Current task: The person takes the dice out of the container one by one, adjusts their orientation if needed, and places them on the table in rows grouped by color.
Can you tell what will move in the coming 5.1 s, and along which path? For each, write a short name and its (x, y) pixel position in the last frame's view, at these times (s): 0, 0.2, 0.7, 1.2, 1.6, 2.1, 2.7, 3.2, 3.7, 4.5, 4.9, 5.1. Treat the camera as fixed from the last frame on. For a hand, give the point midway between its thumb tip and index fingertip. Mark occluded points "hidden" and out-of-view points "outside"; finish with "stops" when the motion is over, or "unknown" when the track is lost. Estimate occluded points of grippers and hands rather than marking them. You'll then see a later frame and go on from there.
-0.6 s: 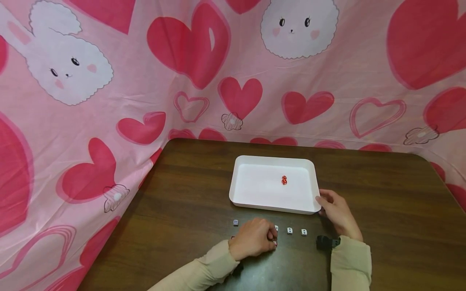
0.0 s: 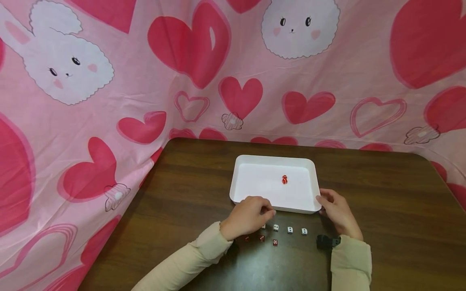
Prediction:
red die: (285, 181) (285, 181) (285, 181) (285, 181) (285, 181) (285, 181) (285, 181) (288, 183) (290, 186) (288, 191) stops
left hand: (275, 217) (274, 208) (280, 183) (290, 169) (291, 165) (287, 171) (286, 182) (287, 187) (289, 192) (288, 196) stops

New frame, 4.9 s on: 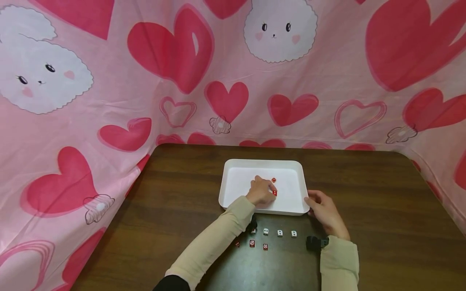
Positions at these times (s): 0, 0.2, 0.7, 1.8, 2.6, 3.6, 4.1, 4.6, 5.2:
red die: (275, 193) (275, 193) (272, 189) (272, 188) (270, 193) (271, 199) (271, 205) (273, 212) (277, 225)
left hand: (276, 198) (275, 198) (272, 195) (275, 192) (273, 198) (274, 204) (274, 210) (276, 219) (279, 232)

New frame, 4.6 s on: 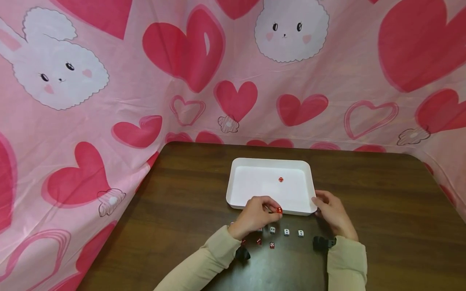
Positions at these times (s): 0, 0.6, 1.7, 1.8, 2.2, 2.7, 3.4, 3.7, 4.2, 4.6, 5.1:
red die: (280, 210) (284, 223) (288, 241) (288, 242) (287, 243) stops
left hand: (283, 217) (285, 230) (289, 248) (289, 248) (289, 249) (288, 248) (288, 251) (288, 252) (288, 252) (287, 251) (280, 230)

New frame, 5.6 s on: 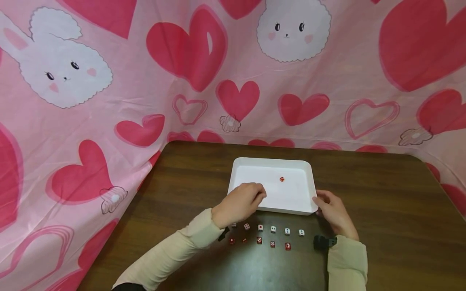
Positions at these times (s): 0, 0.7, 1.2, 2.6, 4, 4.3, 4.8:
left hand: (266, 200) (271, 169) (284, 153) (283, 177) (283, 189) stops

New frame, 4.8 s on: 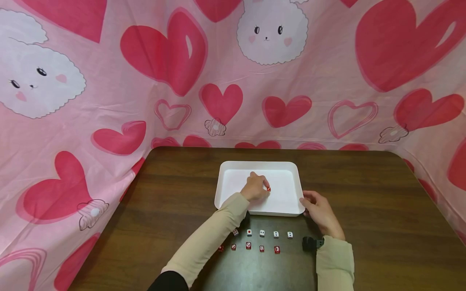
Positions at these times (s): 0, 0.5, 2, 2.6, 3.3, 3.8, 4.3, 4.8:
red die: (269, 189) (268, 189) (266, 180) (269, 180) (269, 183) (271, 187) (272, 193) (276, 203)
left hand: (269, 194) (268, 193) (268, 183) (272, 184) (272, 186) (274, 192) (276, 199) (279, 208)

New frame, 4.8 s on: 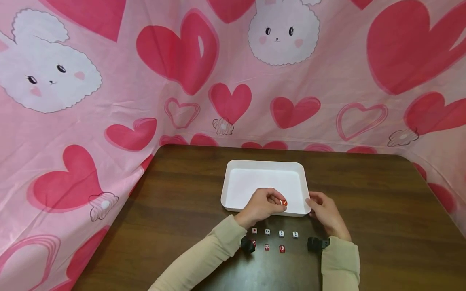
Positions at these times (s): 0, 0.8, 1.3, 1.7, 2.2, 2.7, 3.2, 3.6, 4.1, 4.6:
red die: (285, 204) (292, 221) (295, 233) (296, 240) (296, 246) (299, 248) (298, 249) (298, 250) (297, 251) hidden
left hand: (287, 208) (294, 228) (297, 240) (298, 245) (299, 252) (300, 255) (300, 257) stops

